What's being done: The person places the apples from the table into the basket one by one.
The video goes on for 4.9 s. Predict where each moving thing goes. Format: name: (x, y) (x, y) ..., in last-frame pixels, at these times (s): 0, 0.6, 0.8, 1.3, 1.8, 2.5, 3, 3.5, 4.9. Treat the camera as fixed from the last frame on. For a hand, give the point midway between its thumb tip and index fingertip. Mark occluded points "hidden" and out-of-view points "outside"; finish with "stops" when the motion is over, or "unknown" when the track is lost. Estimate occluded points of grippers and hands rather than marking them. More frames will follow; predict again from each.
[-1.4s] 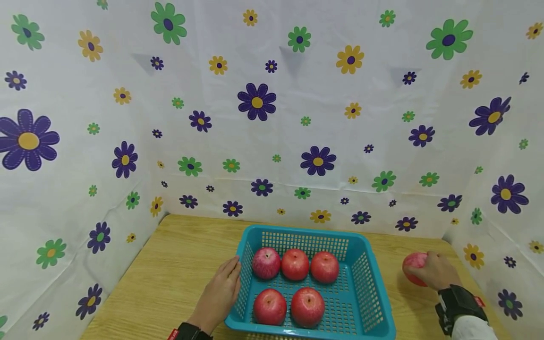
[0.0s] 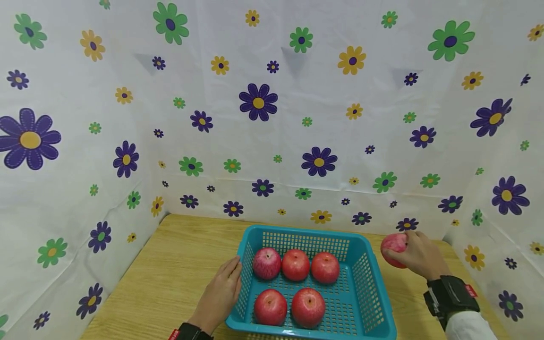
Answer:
pinkish-red apple: (396, 250) (387, 245) (383, 245) (375, 245) (367, 250) (355, 258) (348, 266) (344, 272) (341, 299)
right hand: (379, 239) (369, 235) (366, 234) (358, 236) (349, 240) (339, 248) (330, 256) (326, 262) (322, 283)

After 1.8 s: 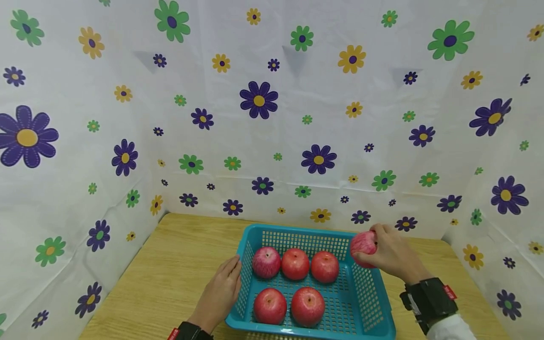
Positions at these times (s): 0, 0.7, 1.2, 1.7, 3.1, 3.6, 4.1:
pinkish-red apple: (366, 249) (355, 257) (348, 265) (344, 271) (341, 298) (344, 306) (344, 307)
right hand: (348, 239) (338, 247) (330, 255) (325, 261) (321, 282) (324, 289) (323, 291)

